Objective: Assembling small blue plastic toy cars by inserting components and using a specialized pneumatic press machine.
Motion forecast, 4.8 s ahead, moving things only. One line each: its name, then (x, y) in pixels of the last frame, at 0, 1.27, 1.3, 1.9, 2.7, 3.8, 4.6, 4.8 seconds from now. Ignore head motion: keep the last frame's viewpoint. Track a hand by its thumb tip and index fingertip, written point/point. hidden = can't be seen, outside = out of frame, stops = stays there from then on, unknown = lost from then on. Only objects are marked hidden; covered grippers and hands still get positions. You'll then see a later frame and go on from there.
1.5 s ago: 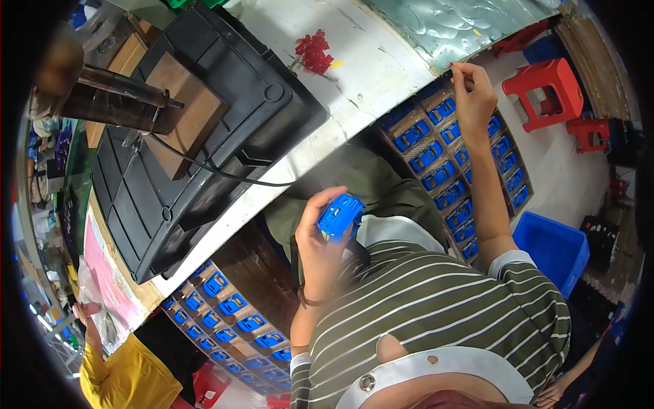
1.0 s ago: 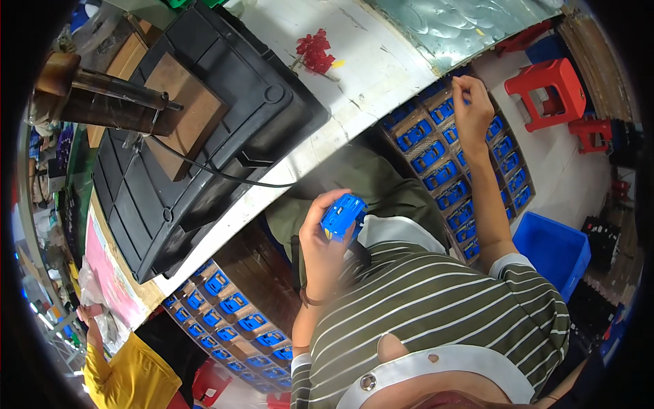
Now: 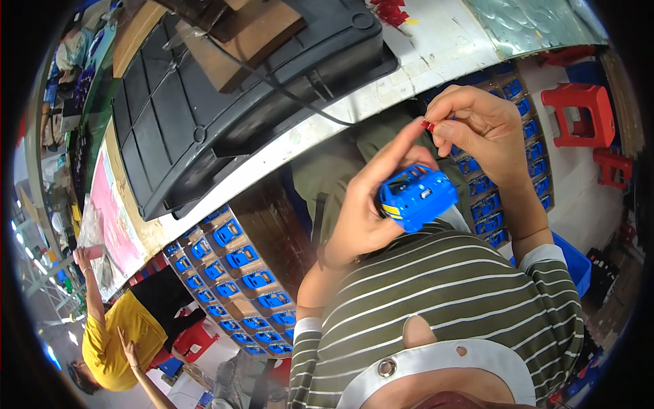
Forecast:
blue toy car shell: (417, 197) (399, 204) (399, 204) (396, 197) (391, 188) (401, 187) stops
small red plastic insert: (428, 126) (415, 192) (416, 192) (408, 177) hidden hidden hidden hidden
left hand: (427, 212)/(417, 122) (415, 214)/(394, 133) (415, 214)/(394, 133) (410, 207)/(395, 130) (412, 196)/(394, 138) (409, 182)/(406, 169) (399, 181)/(405, 169) (400, 178)/(405, 168)
right hand: (437, 125)/(429, 116) (426, 194)/(424, 183) (424, 191)/(422, 180) (425, 180)/(410, 171) (424, 172)/(407, 167) (434, 180)/(414, 160) (416, 185)/(417, 161) (417, 187)/(419, 157)

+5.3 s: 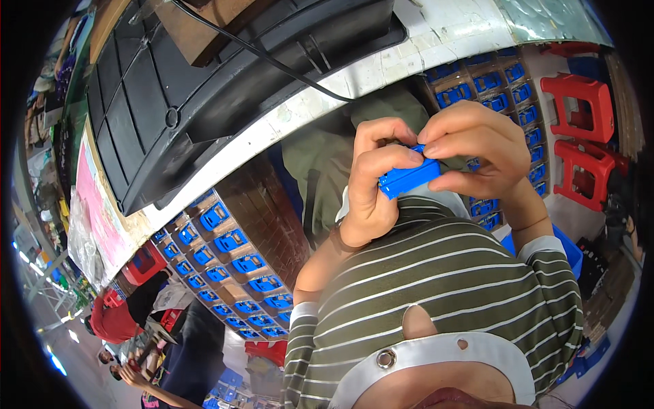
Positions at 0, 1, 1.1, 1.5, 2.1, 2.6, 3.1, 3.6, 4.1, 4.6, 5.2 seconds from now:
blue toy car shell: (409, 174) (387, 156) (400, 152) (443, 96) outside outside outside outside outside outside outside
left hand: (406, 168)/(415, 155) (345, 120)/(329, 84) (350, 117)/(333, 76) (295, 58)/(339, 23) (215, 26)/(268, 40) (216, 30)/(254, 57) (218, 31)/(263, 48) (212, 25)/(252, 41) (220, 29)/(219, 58) (221, 33)/(210, 42) (216, 30)/(203, 29)
right hand: (429, 182)/(431, 149) (413, 233)/(459, 164) (411, 202)/(458, 152) (420, 169)/(530, 48) unknown

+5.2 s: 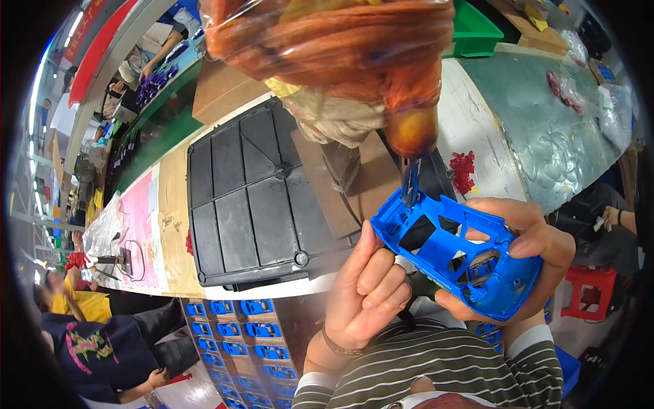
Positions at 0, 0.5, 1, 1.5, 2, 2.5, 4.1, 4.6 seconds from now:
blue toy car shell: (457, 253) (456, 254) (456, 255) (455, 254) (455, 252) (451, 234) (380, 317) (378, 316)
left hand: (362, 226)/(371, 243) (359, 227)/(371, 241) (359, 225)/(370, 241) (357, 226)/(369, 240) (356, 225)/(371, 239) (363, 212)/(380, 225) (179, 254)/(176, 248) (184, 238)/(183, 236)
right hand: (435, 299)/(515, 246) (429, 303)/(513, 244) (429, 306)/(512, 246) (429, 300)/(513, 240) (436, 297)/(515, 243) (431, 278)/(497, 224) (396, 307)/(369, 282) (389, 308)/(367, 283)

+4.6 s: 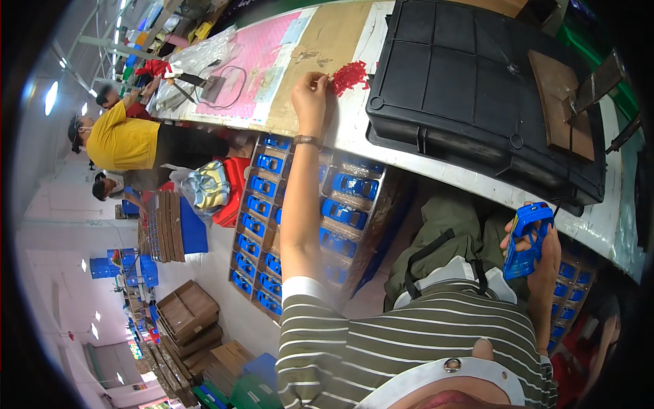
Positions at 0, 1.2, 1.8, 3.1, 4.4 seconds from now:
blue toy car shell: (528, 239) (528, 244) (533, 249) (549, 249) (580, 253)
small red plastic insert: hidden (542, 230) (547, 238) (563, 236) hidden
small red plastic insert: (330, 79) (475, 200) (504, 186) (542, 240) hidden
left hand: (325, 78)/(324, 77) (461, 200)/(461, 191) (500, 199)/(500, 183) (536, 249)/(550, 228) (577, 227)/(577, 199)
right hand: (552, 231)/(528, 205) (542, 253)/(532, 214) (546, 260)/(538, 220) (563, 259)/(546, 217) (586, 262)/(589, 216)

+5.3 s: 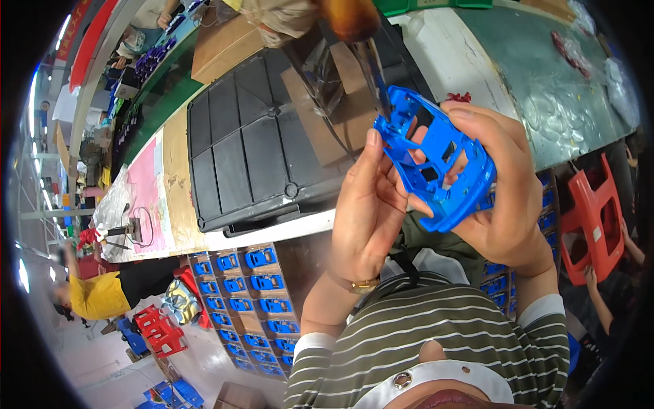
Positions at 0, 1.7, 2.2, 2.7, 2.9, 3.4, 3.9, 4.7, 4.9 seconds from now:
blue toy car shell: (434, 158) (427, 159) (444, 165) (445, 165) (446, 166) (446, 165) (445, 162) (437, 189) (432, 243)
right hand: (421, 202)/(459, 118) (404, 230)/(440, 112) (415, 223)/(442, 117) (418, 225)/(444, 115) (415, 224)/(445, 114) (415, 223)/(445, 111) (410, 223)/(440, 105) (435, 226)/(455, 193) (448, 269)/(487, 203)

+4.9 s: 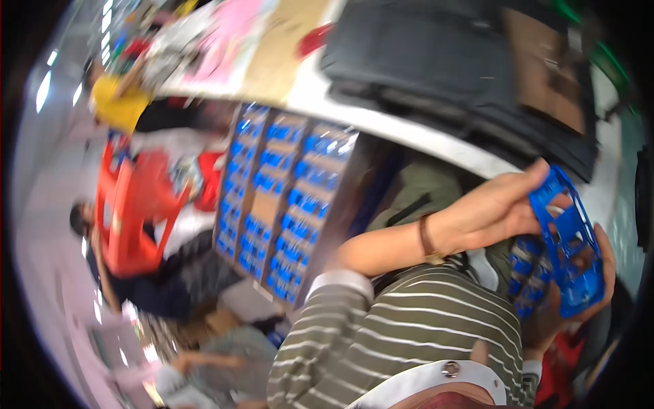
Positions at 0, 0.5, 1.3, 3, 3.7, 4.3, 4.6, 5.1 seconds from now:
blue toy car shell: (567, 240) (305, 202) (259, 209) stops
blue toy car shell: (257, 231) (257, 231) (254, 226) (481, 235) (499, 237) (500, 244) stops
small red plastic insert: hidden hidden hidden hidden (552, 222) (541, 218) (534, 219) (531, 209)
left hand: (541, 159)/(562, 190) (262, 216)/(277, 201) (264, 219)/(261, 218) (472, 258)/(496, 222) (508, 249)/(521, 225) (505, 254)/(528, 230) stops
right hand: (564, 271)/(608, 240) (374, 258)/(389, 170) (412, 231)/(413, 182) (595, 152)/(596, 141) (548, 224)/(559, 215) (546, 221)/(546, 213) (537, 222)/(542, 210) (538, 213)/(531, 205)

